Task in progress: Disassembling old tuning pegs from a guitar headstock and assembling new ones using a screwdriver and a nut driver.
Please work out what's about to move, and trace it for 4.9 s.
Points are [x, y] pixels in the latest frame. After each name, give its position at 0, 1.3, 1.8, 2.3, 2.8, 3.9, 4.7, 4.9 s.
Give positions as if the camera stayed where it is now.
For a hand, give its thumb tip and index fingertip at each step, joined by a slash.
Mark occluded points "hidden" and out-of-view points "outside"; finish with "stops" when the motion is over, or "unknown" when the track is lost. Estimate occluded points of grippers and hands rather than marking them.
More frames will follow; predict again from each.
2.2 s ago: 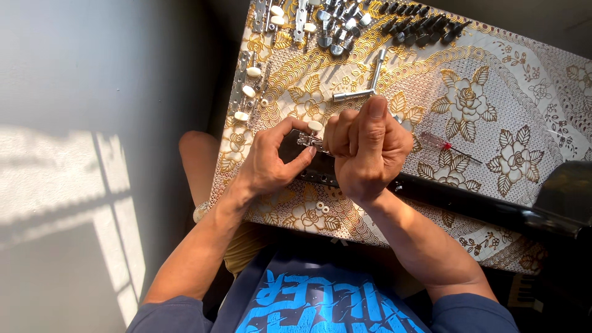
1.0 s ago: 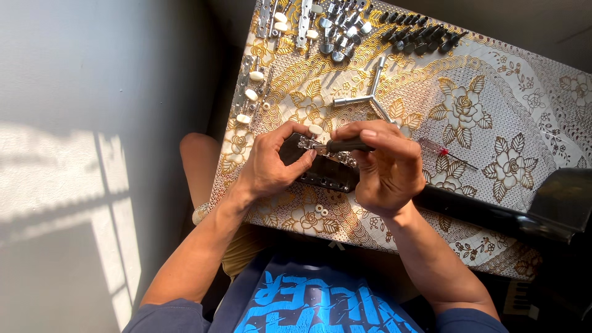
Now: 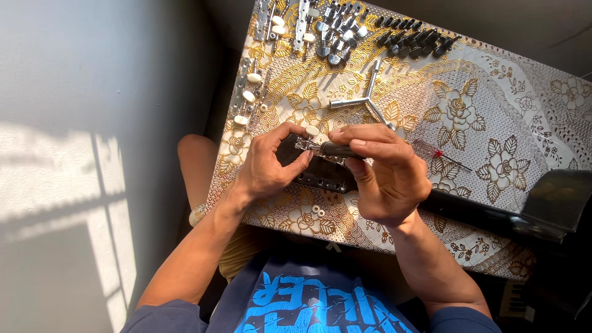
right hand: [342, 158]/[346, 147] [351, 154]/[353, 144] [349, 155]/[355, 145] [346, 159]/[360, 145] [348, 156]/[362, 147] [359, 156]/[357, 147] [358, 153]/[365, 142] [354, 159]/[369, 145]

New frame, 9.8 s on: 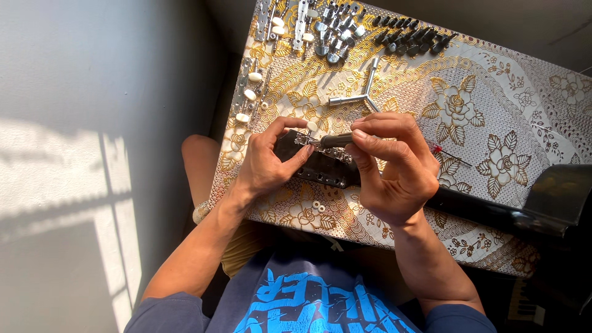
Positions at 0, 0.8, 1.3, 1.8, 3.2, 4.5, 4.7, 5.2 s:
left hand: [310, 149]/[307, 129] [313, 149]/[316, 115] [312, 150]/[320, 137] stops
right hand: [348, 142]/[353, 137] [354, 136]/[358, 130] [351, 142]/[354, 136] [357, 144]/[358, 141] [344, 153]/[358, 146] [351, 154]/[358, 147] [352, 146]/[361, 141] [360, 139]/[365, 135]

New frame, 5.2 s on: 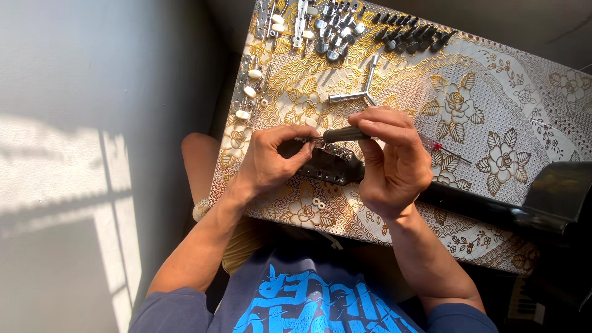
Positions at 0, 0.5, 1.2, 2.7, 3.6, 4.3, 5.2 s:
black-handled screwdriver: [340, 134] [338, 135] [337, 138] [339, 138] [409, 130] [393, 158] [393, 158]
left hand: [313, 145]/[319, 134] [313, 146]/[319, 134] [314, 145]/[319, 135] [313, 145]/[319, 135] [315, 145]/[321, 132] [315, 149]/[304, 100] [272, 128]/[285, 118]
right hand: [360, 133]/[365, 129] [359, 134]/[362, 130] [349, 139]/[358, 134] [338, 148]/[360, 139] [399, 130]/[413, 117] [317, 142]/[311, 145] [314, 146]/[311, 148]

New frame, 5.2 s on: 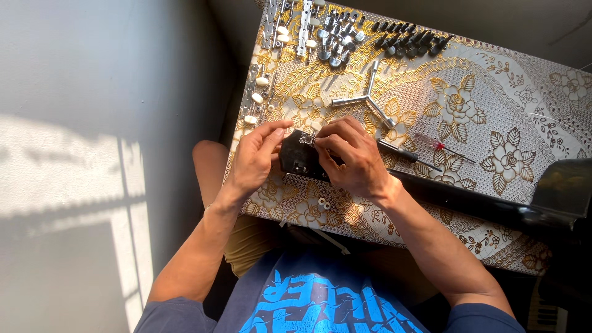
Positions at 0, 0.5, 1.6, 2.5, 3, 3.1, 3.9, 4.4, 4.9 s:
tuning peg with cream button: [315, 125] [315, 125] [315, 125] [315, 125] [318, 124] [319, 125] hidden hidden [309, 91]
small metal tuner gear: [314, 141] [315, 141] hidden [299, 82] stops
left hand: [279, 130]/[292, 121] [276, 125]/[270, 110] [291, 66]/[294, 55] [283, 69]/[289, 62] [308, 132]/[311, 123] [308, 132]/[312, 124] [305, 139]/[307, 132] [305, 141]/[307, 135] [308, 144]/[311, 131]
right hand: [319, 145]/[317, 147] [320, 145]/[319, 147] [302, 76]/[308, 84] [317, 111]/[317, 109] [318, 127]/[312, 131] [317, 129]/[310, 133] [322, 73]/[324, 84] [313, 91]/[317, 96] [347, 90]/[348, 89]

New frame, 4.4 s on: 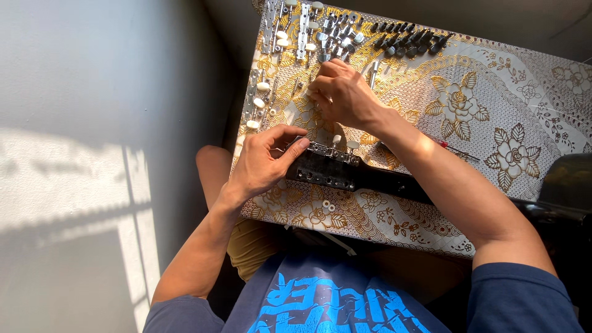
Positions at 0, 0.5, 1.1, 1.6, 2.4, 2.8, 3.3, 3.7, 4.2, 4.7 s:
black-handled screwdriver: [399, 149] [399, 149] [457, 130] [499, 126] [467, 127] [471, 126] [471, 125] [457, 128] [486, 144] [481, 156]
left hand: [307, 143]/[309, 136] [311, 146]/[314, 133] [328, 155]/[326, 128] [338, 156]/[343, 141] [337, 156]/[341, 146] [337, 156]/[340, 145] [336, 156]/[340, 145] [335, 158]/[341, 144] [317, 139]/[322, 130] [317, 146]/[320, 133]
right hand: [314, 92]/[318, 97] [348, 91]/[349, 90] [401, 138]/[403, 124] [382, 148]/[401, 128] [373, 154]/[396, 137] [374, 150]/[401, 137] [372, 150]/[399, 134] [373, 147]/[380, 131] [384, 155]/[391, 143] [376, 158]/[386, 147]

